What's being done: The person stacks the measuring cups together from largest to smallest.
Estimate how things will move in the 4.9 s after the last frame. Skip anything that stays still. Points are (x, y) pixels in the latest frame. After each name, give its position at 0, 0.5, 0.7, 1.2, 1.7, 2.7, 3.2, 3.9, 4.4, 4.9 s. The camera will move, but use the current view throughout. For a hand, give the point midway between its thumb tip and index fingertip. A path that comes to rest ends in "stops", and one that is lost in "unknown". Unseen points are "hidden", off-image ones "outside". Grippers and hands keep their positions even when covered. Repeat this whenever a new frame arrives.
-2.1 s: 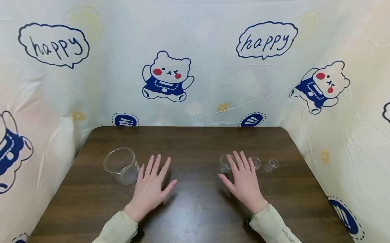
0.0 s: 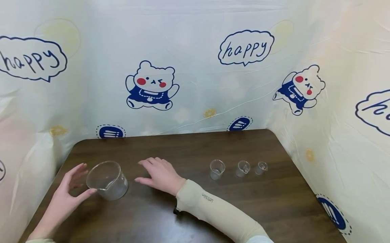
large glass beaker: (107, 181) (108, 181) (108, 181) (112, 180) (126, 179) (164, 183) (178, 184) (186, 184) stops
left hand: (83, 176) (91, 180) (92, 180) (95, 179) (110, 177) (152, 181) (167, 181) (175, 182) (181, 182) (181, 182)
right hand: (131, 172) (114, 175) (110, 176) (112, 175) (126, 175) (165, 180) (179, 181) (187, 182) (187, 182) (197, 172)

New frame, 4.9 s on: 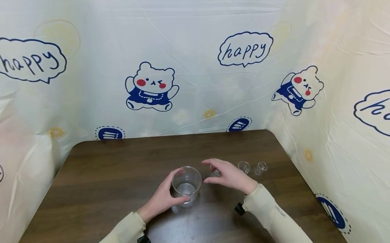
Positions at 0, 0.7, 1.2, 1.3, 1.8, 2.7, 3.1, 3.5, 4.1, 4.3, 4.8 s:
medium glass beaker: (216, 171) (216, 171) (217, 170) (218, 171) (219, 174) (212, 167) (204, 167) (193, 172) (188, 179) (187, 181) (186, 184)
right hand: (197, 173) (213, 168) (212, 169) (212, 170) (214, 173) (206, 166) (198, 168) (188, 172) (183, 179) (181, 181) (179, 183)

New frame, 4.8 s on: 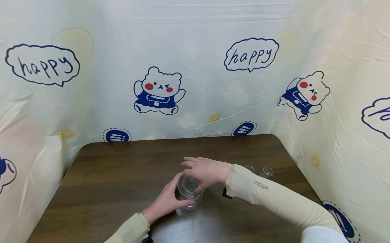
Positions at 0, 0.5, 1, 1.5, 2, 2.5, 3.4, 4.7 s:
right hand: (185, 185) (184, 187) (184, 188) (183, 188) (183, 188) (183, 189) (190, 180) (224, 169)

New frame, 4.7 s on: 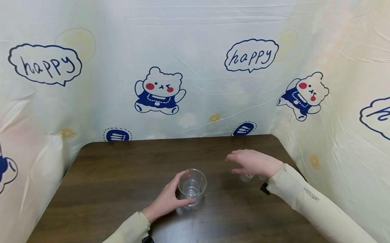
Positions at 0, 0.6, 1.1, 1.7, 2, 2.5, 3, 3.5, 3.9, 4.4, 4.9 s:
small glass beaker: (246, 176) (246, 176) (247, 173) (247, 174) (247, 174) (248, 174) (245, 177) (241, 177) (236, 175) (230, 174) (224, 173)
right hand: (224, 168) (235, 169) (243, 172) (244, 173) (243, 172) (244, 173) (240, 175) (236, 176) (232, 174) (226, 174) (219, 172)

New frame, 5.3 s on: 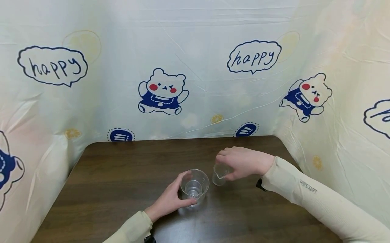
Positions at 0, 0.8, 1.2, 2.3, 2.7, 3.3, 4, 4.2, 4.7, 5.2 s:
small glass beaker: (221, 173) (209, 172) (201, 175) (195, 183) (193, 185) (193, 187) (193, 188) stops
right hand: (217, 173) (204, 173) (197, 175) (188, 182) (187, 184) (186, 186) (186, 186) (186, 185) (186, 184) (189, 182)

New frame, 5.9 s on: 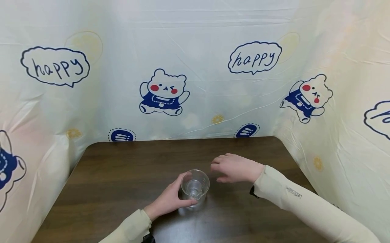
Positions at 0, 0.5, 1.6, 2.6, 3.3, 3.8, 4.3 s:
right hand: (210, 177) (222, 173) (251, 169) (267, 170) (267, 172) (265, 173) (264, 174)

